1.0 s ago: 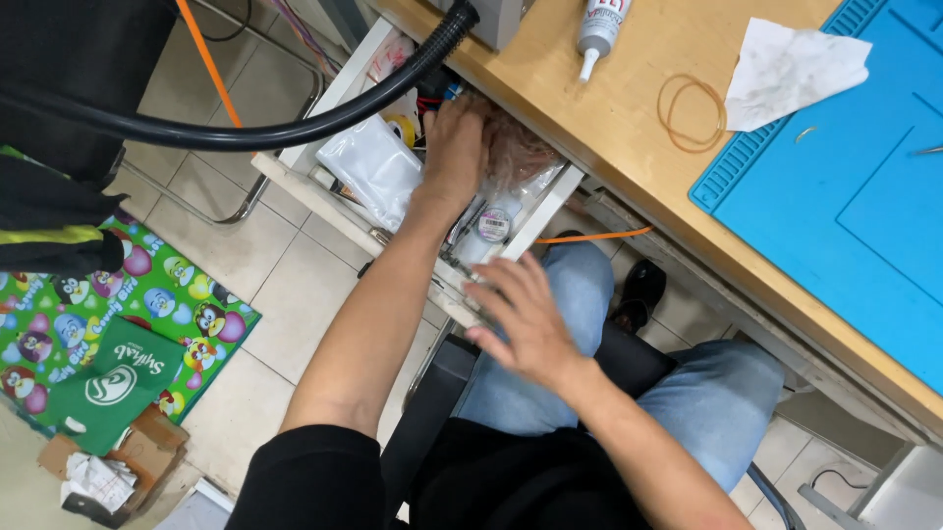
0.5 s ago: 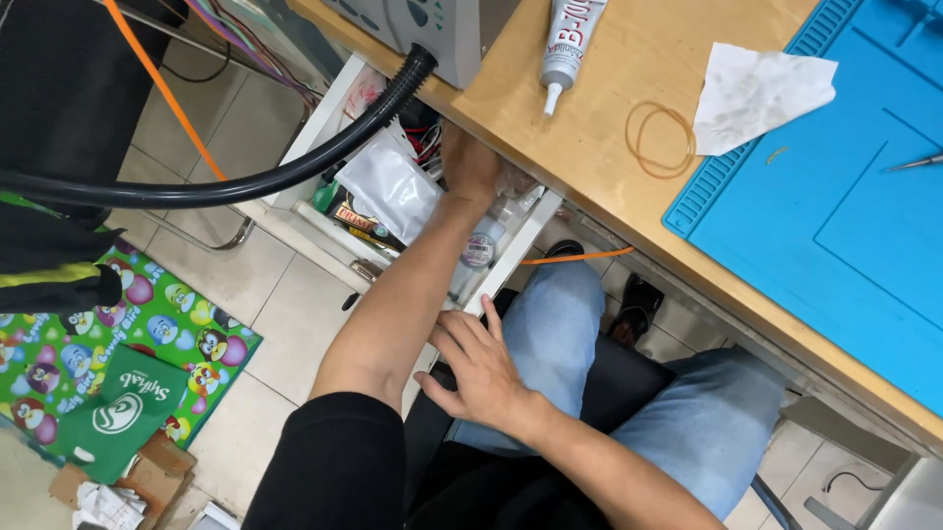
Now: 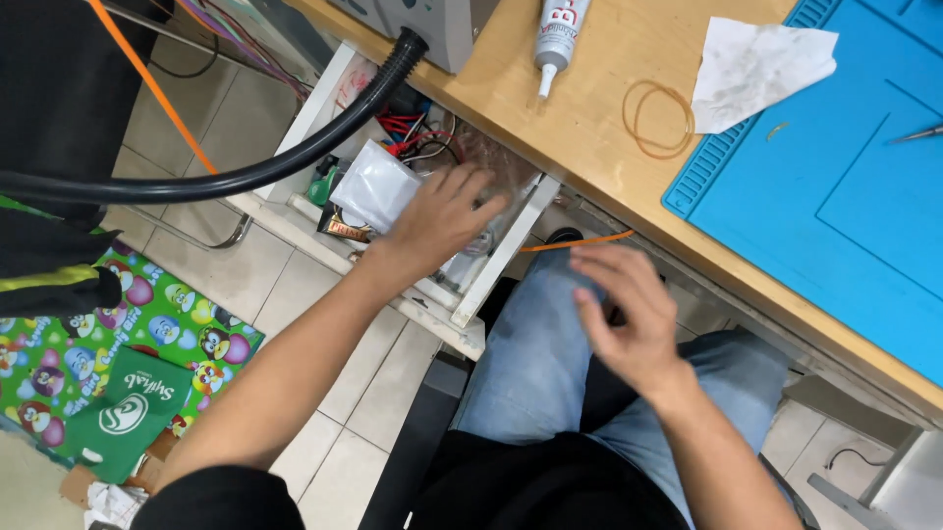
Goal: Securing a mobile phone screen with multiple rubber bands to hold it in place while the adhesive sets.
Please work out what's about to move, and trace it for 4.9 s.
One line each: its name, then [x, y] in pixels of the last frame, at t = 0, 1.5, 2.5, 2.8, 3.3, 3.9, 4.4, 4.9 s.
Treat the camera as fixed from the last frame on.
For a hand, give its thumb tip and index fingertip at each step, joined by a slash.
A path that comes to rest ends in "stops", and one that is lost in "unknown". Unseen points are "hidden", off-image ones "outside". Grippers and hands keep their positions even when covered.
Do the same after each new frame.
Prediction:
white drawer of repair supplies: [398, 203] [420, 198] hidden hidden hidden hidden hidden hidden
white plastic pouch: [379, 188] [428, 184] hidden hidden hidden hidden hidden hidden
left hand: [488, 200]/[501, 182] [418, 308]/[386, 260] [459, 243]/[458, 231] [515, 250]/[509, 266] [509, 257]/[504, 266] [504, 261]/[507, 266] [503, 262]/[498, 264] [512, 310]/[494, 281]
right hand: [572, 292]/[565, 265] [593, 334]/[577, 315] [769, 507]/[747, 500] outside outside outside outside outside

